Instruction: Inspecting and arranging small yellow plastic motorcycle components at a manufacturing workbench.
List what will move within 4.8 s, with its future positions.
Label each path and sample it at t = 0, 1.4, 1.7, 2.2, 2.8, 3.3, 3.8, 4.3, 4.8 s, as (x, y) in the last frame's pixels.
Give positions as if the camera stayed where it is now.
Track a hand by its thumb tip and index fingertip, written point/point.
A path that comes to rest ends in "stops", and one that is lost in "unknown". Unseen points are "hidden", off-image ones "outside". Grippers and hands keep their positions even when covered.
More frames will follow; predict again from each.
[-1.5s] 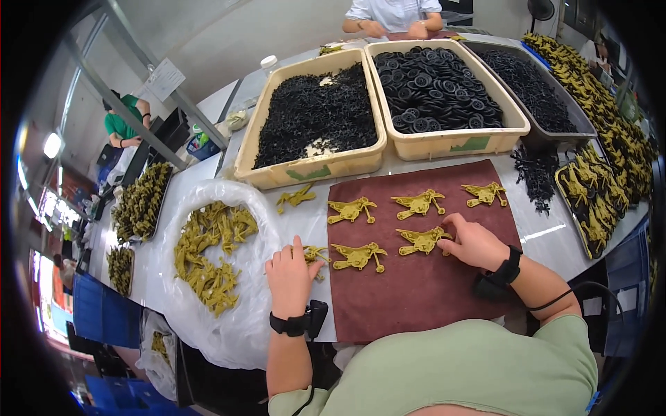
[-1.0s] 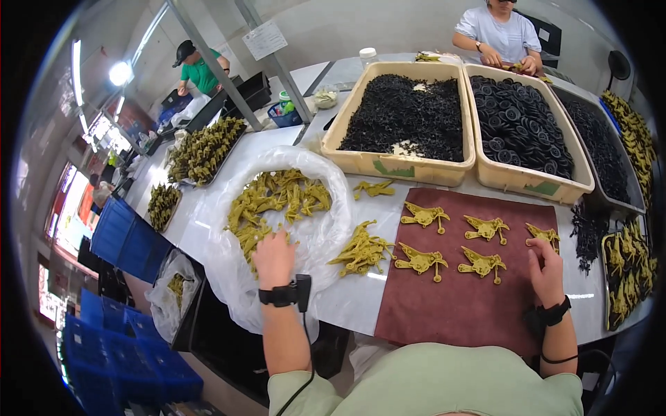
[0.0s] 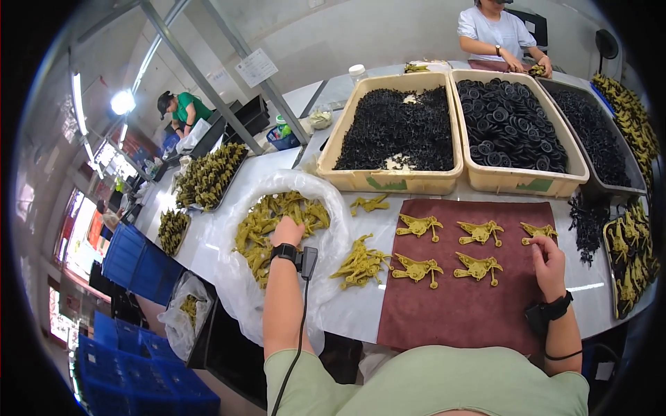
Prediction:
yellow plastic motorcycle frame half: hidden (467, 259) (475, 275) (480, 287) (528, 270) (536, 269) stops
yellow plastic motorcycle frame half: hidden hidden hidden hidden hidden hidden hidden (320, 254) (482, 283)
left hand: (303, 226)/(289, 221) (492, 292)/(481, 245) (487, 294)/(477, 253) (496, 302)/(483, 264) (371, 261)/(366, 235) (298, 268)/(298, 256) (278, 279)/(267, 261) (332, 264)/(318, 232) (480, 302)/(486, 267)
right hand: (534, 247)/(531, 244) (490, 275)/(478, 270) (484, 284)/(478, 294) (492, 292)/(483, 303) (545, 276)/(540, 281) (549, 268)/(553, 251) (502, 284)/(506, 281) (523, 250)/(513, 254) (506, 262)/(485, 289)

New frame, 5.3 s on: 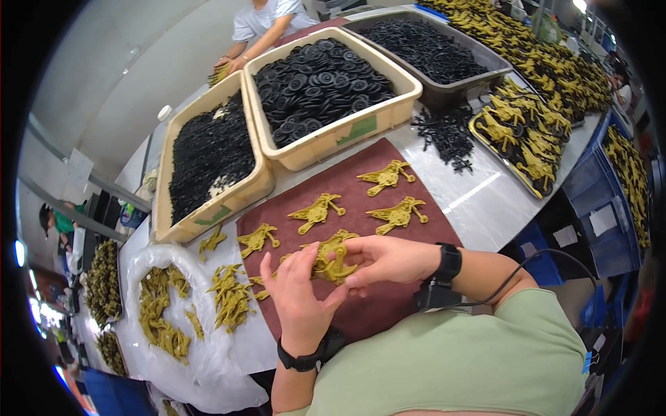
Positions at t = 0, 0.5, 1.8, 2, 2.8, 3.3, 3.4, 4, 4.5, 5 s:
yellow plastic motorcycle frame half: (332, 266) (330, 287) (294, 323) (293, 321) (289, 326) stops
yellow plastic motorcycle frame half: hidden hidden hidden hidden hidden hidden hidden hidden (163, 321) (291, 327)
left hand: (346, 283)/(316, 248) (326, 282)/(318, 260) (238, 335)/(220, 326) (277, 333)/(256, 318) (260, 328)/(245, 318) (208, 300)/(193, 291) (205, 311)/(190, 305) (185, 327)/(173, 321) (172, 326)/(159, 318) (332, 325)/(294, 294)
right hand: (346, 280)/(330, 271) (345, 287)/(328, 266) (310, 326)/(313, 328) (307, 320)/(312, 304) (326, 327)/(302, 308) (328, 326)/(303, 307) (328, 326)/(303, 307) (328, 325)/(303, 307) (318, 324)/(297, 301) (319, 324)/(322, 322)

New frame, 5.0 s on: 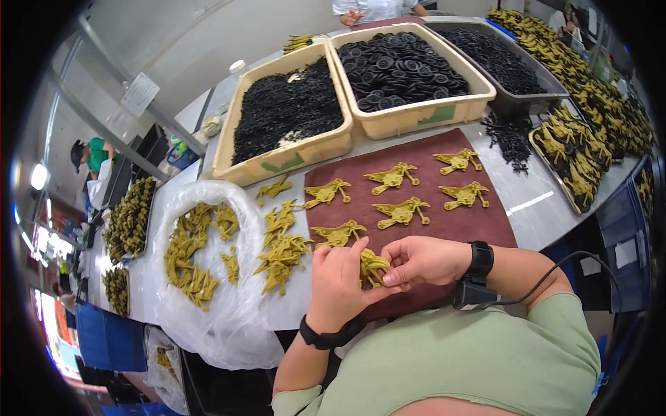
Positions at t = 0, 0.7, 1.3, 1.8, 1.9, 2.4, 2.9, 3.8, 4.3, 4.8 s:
yellow plastic motorcycle frame half: (373, 266) (415, 259) (410, 263) stops
yellow plastic motorcycle frame half: hidden hidden (197, 276) (342, 271) (366, 277) (403, 247) (394, 242) (423, 238) (480, 232) (481, 233)
left hand: (393, 285)/(367, 244) (303, 249)/(278, 220) (214, 286)/(208, 282) (335, 273)/(331, 229) (350, 269)/(358, 230) (391, 263)/(388, 227) (376, 267)/(343, 223) (284, 234)/(272, 218) (276, 240)/(258, 226) (419, 217)/(421, 205)
right hand: (385, 279)/(387, 278) (438, 261)/(434, 233) (437, 252)/(431, 227) (403, 257)/(383, 241) (404, 255)/(383, 240) (419, 242)/(405, 250) (422, 243)/(412, 256) (441, 246)/(432, 245) (494, 238)/(486, 220) (512, 159)/(505, 155)

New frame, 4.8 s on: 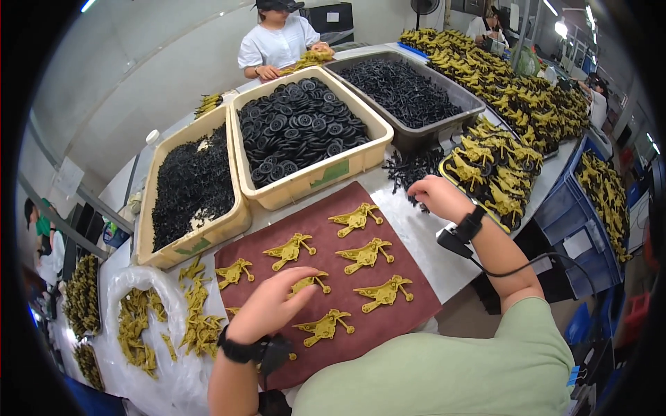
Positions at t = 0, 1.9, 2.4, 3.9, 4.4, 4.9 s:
small black plastic part: (415, 198) (356, 205) (361, 206) stops
small black plastic part: hidden hidden hidden hidden (392, 186) (294, 229)
left hand: (313, 291)/(316, 276) (370, 246)/(365, 226) (369, 242)/(365, 222) (357, 244)/(361, 225) (321, 258)/(324, 237) (308, 273)/(301, 252)
right hand: (420, 197)/(412, 194) (362, 203)/(361, 202) (367, 202)/(363, 200) (433, 206)/(424, 208) (403, 193)/(394, 186) (306, 226)/(301, 224)

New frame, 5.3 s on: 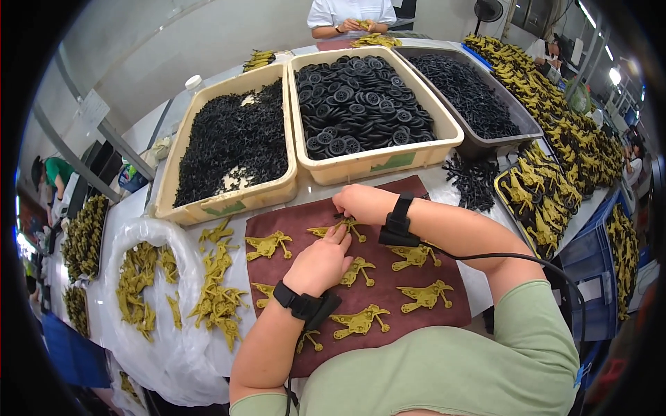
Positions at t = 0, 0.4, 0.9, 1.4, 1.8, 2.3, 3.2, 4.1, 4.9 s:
small black plastic part: hidden hidden hidden (444, 176) (357, 191) (302, 214) (277, 228) stops
left hand: (348, 260)/(346, 236) (348, 257)/(348, 236) (345, 255)/(346, 234) (317, 256)/(317, 233) (288, 264)/(282, 242) (282, 267)/(277, 243) (290, 267)/(281, 243) (285, 258)/(278, 242) (288, 266)/(279, 245)
right hand: (352, 213)/(344, 212) (341, 218)/(339, 213) (420, 184)/(407, 181) (449, 178)/(447, 176) (360, 195)/(356, 188) (312, 212)/(310, 210) (295, 222)/(288, 223) (293, 225)/(286, 221) (291, 226)/(286, 222)

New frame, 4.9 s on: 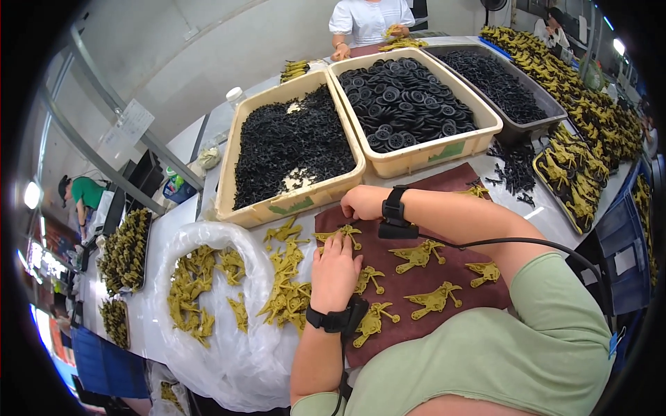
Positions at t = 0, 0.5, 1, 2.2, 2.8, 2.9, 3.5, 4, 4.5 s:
small black plastic part: hidden hidden hidden hidden hidden hidden (489, 181) (389, 226) (364, 264)
left hand: (358, 257)/(348, 238) (343, 260)/(337, 239) (339, 252)/(343, 235) (356, 259)/(351, 235) (356, 255)/(351, 233) (354, 257)/(349, 232) (346, 257)/(341, 236) (377, 300)/(368, 289) (372, 295)/(369, 285)
right hand: (355, 219)/(350, 217) (353, 228)/(348, 222) (347, 217)/(343, 209) (351, 220)/(348, 218) (343, 226)/(344, 224) (343, 222)/(346, 222) (496, 181)/(497, 173) (400, 229)/(394, 221) (375, 263)/(372, 257)

